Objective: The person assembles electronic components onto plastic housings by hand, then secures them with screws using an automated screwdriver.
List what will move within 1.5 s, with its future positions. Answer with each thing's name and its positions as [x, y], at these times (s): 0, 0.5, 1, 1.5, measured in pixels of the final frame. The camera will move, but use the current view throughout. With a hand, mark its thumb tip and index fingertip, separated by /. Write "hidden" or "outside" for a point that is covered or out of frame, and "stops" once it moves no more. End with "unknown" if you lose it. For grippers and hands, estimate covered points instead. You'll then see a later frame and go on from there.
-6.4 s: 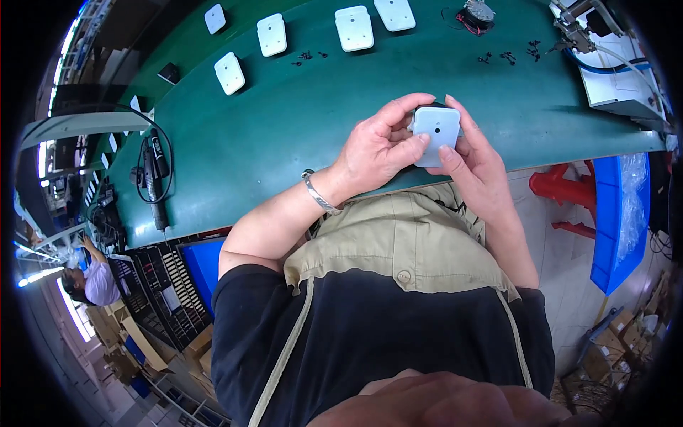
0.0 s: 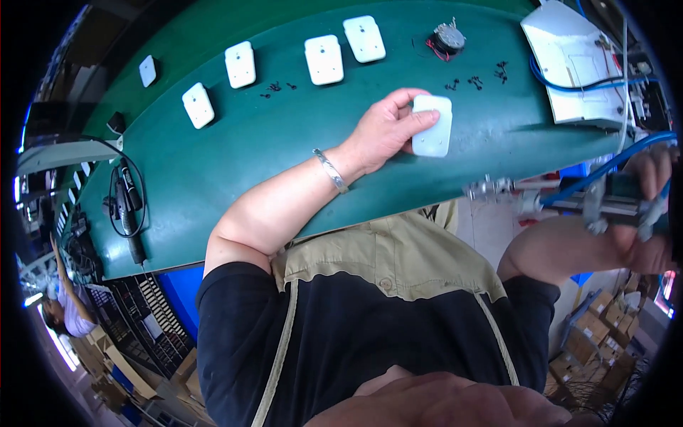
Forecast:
white-lidded plastic housing: [431, 126] outside [285, 2] [285, 2]
automatic screwdriver with blue hoses: [592, 203] [617, 159] [605, 126] [595, 113]
left hand: [441, 117]/[442, 103] outside outside outside

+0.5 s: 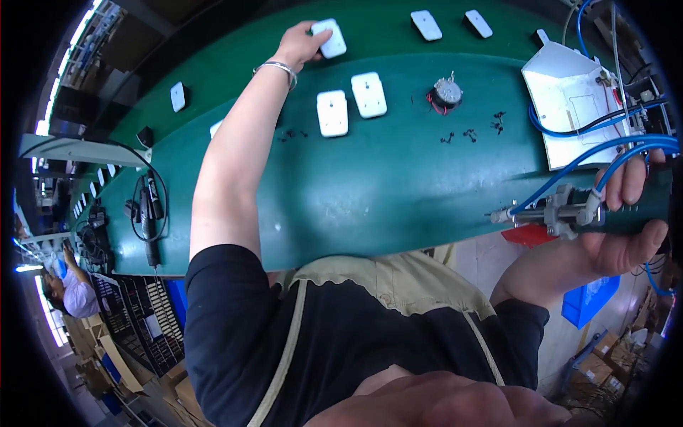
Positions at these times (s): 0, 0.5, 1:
white-lidded plastic housing: [329, 38] [307, 49] [307, 49]
automatic screwdriver with blue hoses: [582, 211] [577, 178] [570, 165]
left hand: [338, 32]/[326, 28] [422, 26]/[396, 21] [430, 22]/[422, 12]
right hand: [661, 253]/[656, 151] [643, 236]/[646, 131] [649, 209]/[640, 119]

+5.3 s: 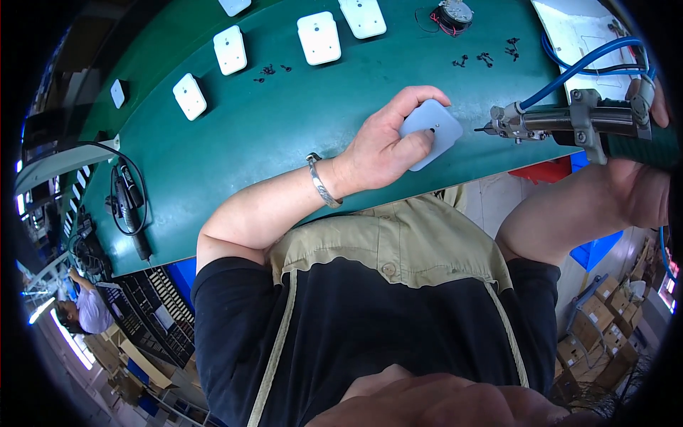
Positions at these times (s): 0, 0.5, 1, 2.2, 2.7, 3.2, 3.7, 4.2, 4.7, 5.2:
white-lidded plastic housing: [431, 133] [424, 117] [423, 116] [183, 167] [176, 168] stops
automatic screwdriver with blue hoses: hidden hidden [587, 121] [578, 95] [582, 99] [600, 78] [544, 19] stops
white plastic housing lid: [363, 15] [363, 15] [363, 15] [363, 15] [363, 15] [372, 29] [392, 73] [409, 114] [409, 126] [403, 138]
black housing base with green circuit board: hidden hidden hidden hidden hidden hidden hidden [370, 130] [353, 135] [346, 125]
left hand: [432, 139]/[449, 105] [425, 116]/[438, 93] [424, 115]/[438, 91] [180, 165]/[165, 160] [376, 37]/outside [377, 55]/outside [394, 143]/[426, 67] [379, 153]/[380, 116] [357, 157]/[351, 124] [397, 152]/[390, 119]

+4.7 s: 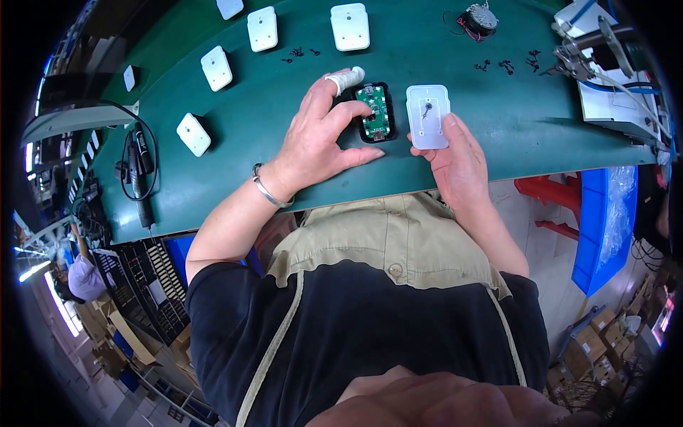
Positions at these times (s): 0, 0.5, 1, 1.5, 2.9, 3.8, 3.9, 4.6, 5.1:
white plastic housing lid: [428, 116] [421, 125] [415, 136] [415, 151] [408, 160] [407, 162] [407, 161] [407, 159] [403, 148]
left hand: [375, 140]/[373, 106] [415, 137]/[411, 106] [411, 142]/[417, 113] [405, 154]/[422, 122] [407, 164]/[426, 132] [406, 169]/[427, 134] [405, 166]/[426, 133] [408, 167]/[425, 130] [407, 158]/[402, 115]
right hand: [459, 117]/[432, 109] [448, 131]/[425, 115] [443, 138]/[437, 113] [438, 143]/[435, 120] [433, 154]/[438, 146] [436, 154]/[444, 155] [436, 153]/[441, 152] [434, 156]/[440, 153] [430, 151]/[437, 147]

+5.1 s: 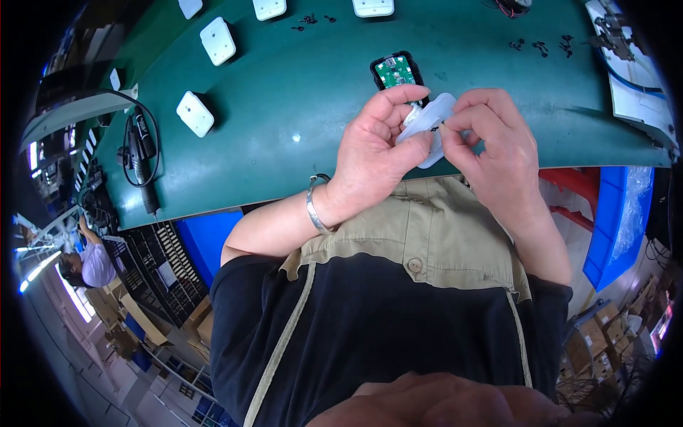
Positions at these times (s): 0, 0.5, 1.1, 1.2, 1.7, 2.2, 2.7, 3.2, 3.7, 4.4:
white plastic housing lid: [429, 128] [438, 134] [472, 133] [489, 129] [457, 101] [460, 114] [458, 114] [457, 113] [455, 113] [432, 101]
black housing base with green circuit board: [398, 76] [398, 76] [398, 76] [398, 76] [401, 90] [446, 119] [479, 140] [478, 140] [446, 121] [429, 71]
left hand: [434, 139]/[428, 91] [437, 142]/[436, 95] [465, 148]/[460, 101] [450, 174]/[446, 116] [405, 125]/[391, 44] [424, 142]/[458, 82] [447, 149]/[504, 112] [448, 147]/[509, 108] [455, 150]/[477, 77] [436, 107]/[441, 61]
right hand: [460, 133]/[468, 129] [456, 138]/[472, 101] [531, 107]/[480, 77] [542, 105]/[497, 76] [494, 69]/[455, 61] [510, 82]/[453, 70] [514, 90]/[453, 72] [532, 91]/[458, 69] [480, 119]/[433, 99] [440, 122]/[457, 74]

